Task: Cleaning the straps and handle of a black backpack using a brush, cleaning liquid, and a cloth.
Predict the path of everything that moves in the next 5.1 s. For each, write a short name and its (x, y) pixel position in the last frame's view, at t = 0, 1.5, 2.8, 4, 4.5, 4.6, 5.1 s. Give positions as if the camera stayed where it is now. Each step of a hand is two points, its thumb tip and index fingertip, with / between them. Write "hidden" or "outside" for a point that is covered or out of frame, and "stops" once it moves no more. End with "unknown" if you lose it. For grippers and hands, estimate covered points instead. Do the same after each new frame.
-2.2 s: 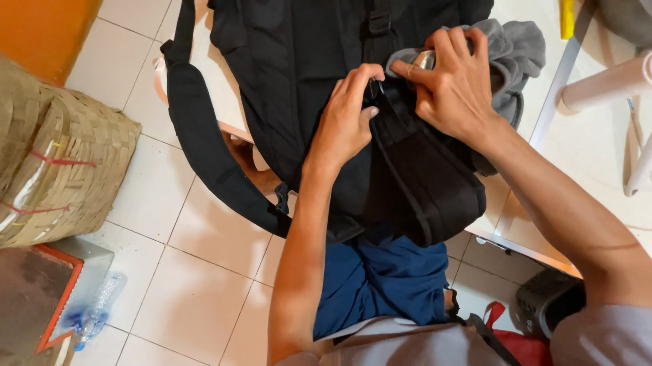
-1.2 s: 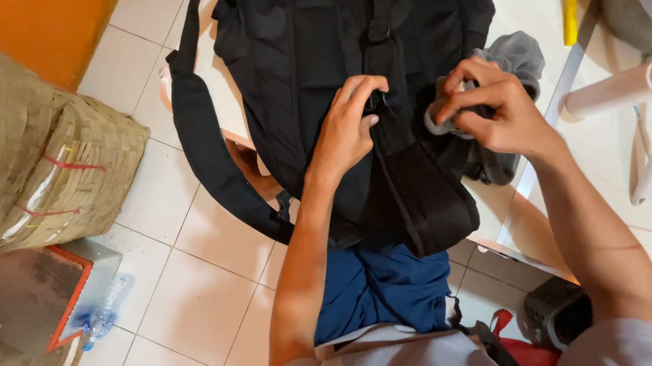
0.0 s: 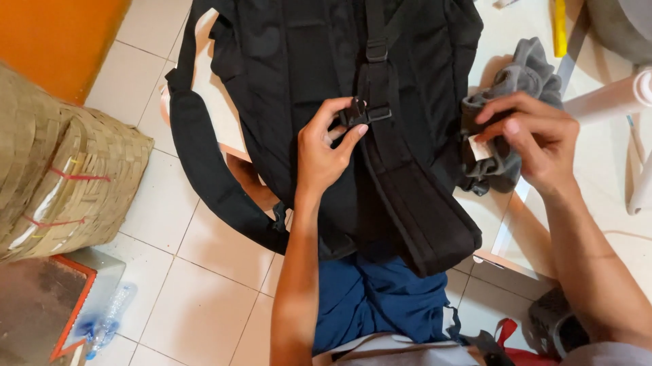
black backpack: (334, 124) (341, 122) (347, 116) (351, 108) (348, 118) (349, 119) (344, 121)
gray cloth: (509, 112) (529, 93) stops
white pump bottle: (609, 100) (609, 100) (609, 100) (609, 100) (609, 122) (616, 118) (469, 152)
left hand: (364, 124)/(357, 104) (386, 130)/(382, 94) (401, 135)/(408, 97) (382, 141)/(380, 66) (385, 159)/(398, 78) (389, 159)/(401, 79) (401, 183)/(416, 100)
right hand: (496, 124)/(477, 139) (395, 115)/(395, 85) (428, 115)/(445, 106) unknown

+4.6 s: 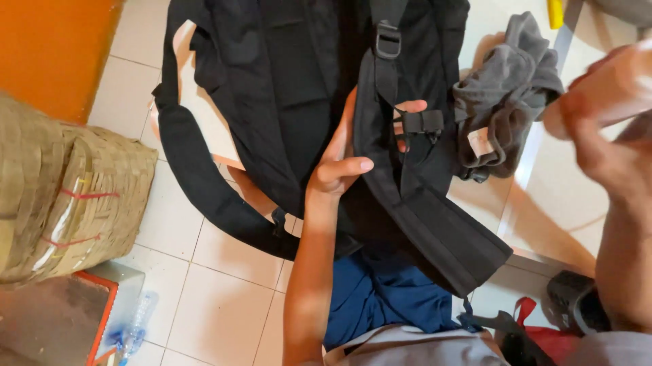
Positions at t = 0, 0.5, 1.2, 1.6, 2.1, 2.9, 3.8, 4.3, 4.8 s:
white pump bottle: (606, 91) (437, 147) (433, 149) (444, 161) (426, 151) (438, 158) (462, 134) (619, 74) (644, 78)
left hand: (369, 159)/(375, 75) (386, 181)/(394, 94) (381, 168)/(392, 100) (364, 161)/(390, 87) (384, 140)/(386, 88) (385, 136)/(391, 92) (386, 137)/(392, 92) (381, 114)/(383, 93) (373, 114)/(396, 114)
right hand: (566, 108)/(614, 57) (449, 157)/(395, 125) (446, 155)/(404, 122) (443, 171)/(433, 118) (427, 170)/(401, 108) (446, 165)/(403, 155) (444, 147)/(424, 124) (593, 76)/outside (626, 67)/outside

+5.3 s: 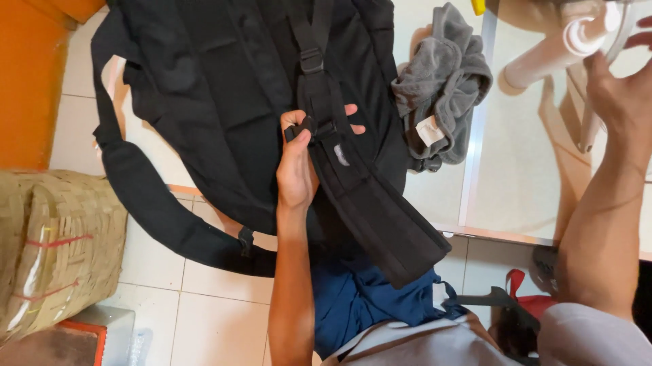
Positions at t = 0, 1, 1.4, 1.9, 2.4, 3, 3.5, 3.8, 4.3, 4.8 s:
black backpack: (270, 127) (263, 142) (268, 140) (268, 142) (270, 139) (269, 140) stops
white-handled scrub brush: (590, 127) (391, 147) (399, 127) (402, 140) (396, 138) (400, 128) (396, 121) (393, 138) stops
left hand: (305, 130)/(309, 127) (308, 123)/(324, 128) (308, 125)/(334, 130) (316, 126)/(332, 133) (317, 125)/(325, 126) (321, 153)/(317, 142) (321, 143)/(332, 119) (328, 142)/(338, 120) (326, 143)/(340, 122) (327, 144)/(341, 126)
right hand: (592, 47)/(633, 29) (412, 152)/(378, 143) (421, 137)/(394, 113) (424, 147)/(396, 128) (414, 146)/(392, 128) (427, 131)/(401, 117) (426, 125)/(403, 108) (416, 141)/(393, 127) stops

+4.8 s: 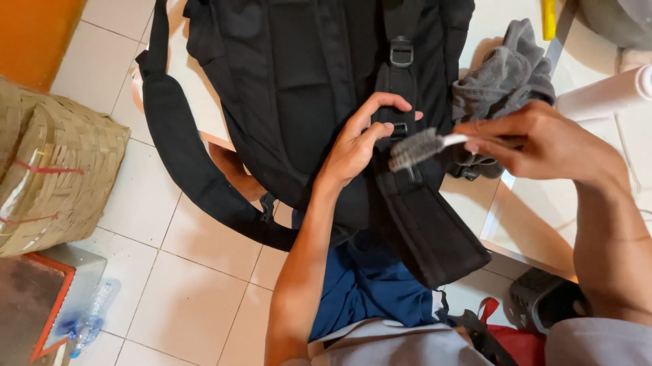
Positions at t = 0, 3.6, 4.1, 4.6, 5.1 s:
black backpack: (326, 114) (325, 100) (325, 104) (322, 117) (323, 115)
gray cloth: (501, 86) (501, 86) (501, 86) (501, 86) (501, 114)
white-handled scrub brush: (454, 139) hidden hidden hidden outside
left hand: (386, 128)/(407, 113) (394, 121)/(409, 106) (391, 121)/(403, 114) (403, 137)/(406, 116) (399, 135)/(399, 88)

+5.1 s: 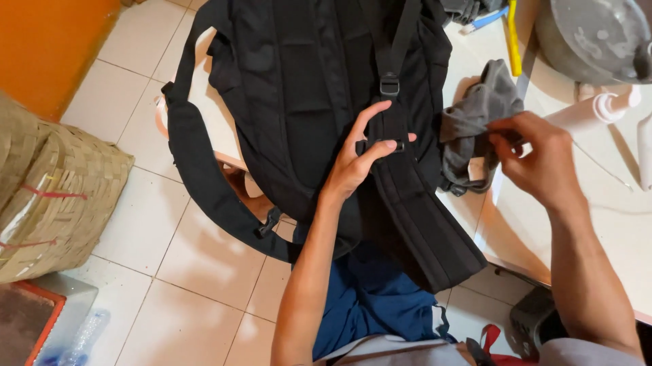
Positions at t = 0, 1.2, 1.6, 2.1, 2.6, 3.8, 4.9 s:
gray cloth: (479, 124) (455, 129) (457, 115) (465, 131) (456, 122) stops
white pump bottle: (583, 115) (583, 115) (583, 115) (583, 115) (573, 117) (425, 134) (431, 134)
left hand: (394, 143)/(393, 105) (371, 140)/(391, 102) (373, 142)/(383, 98) (377, 136)/(383, 96) (398, 149)/(379, 96) (390, 151)/(379, 92) (391, 155)/(381, 98)
right hand: (496, 140)/(491, 128) (417, 203)/(394, 190) (434, 145)/(413, 123) (490, 137)/(465, 121) (570, 105)/(642, 78) (423, 149)/(405, 118) (417, 148)/(403, 107)

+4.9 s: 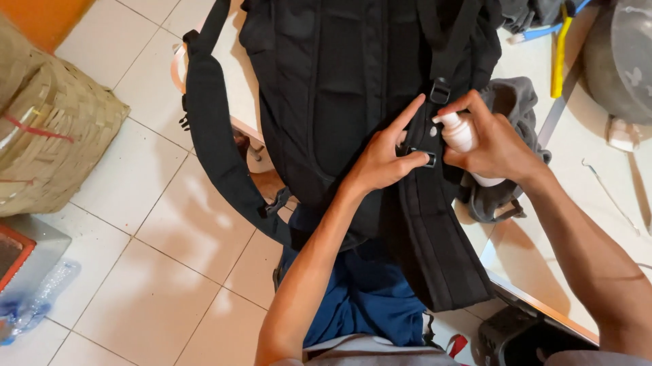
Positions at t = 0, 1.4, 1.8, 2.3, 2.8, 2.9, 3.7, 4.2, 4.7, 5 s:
gray cloth: (514, 122) (514, 122) (514, 122) (510, 139) (493, 154) stops
white pump bottle: (469, 144) (579, 103) stops
white-handled scrub brush: hidden hidden hidden hidden outside (650, 166) (491, 105) (487, 111) (479, 125) (487, 128)

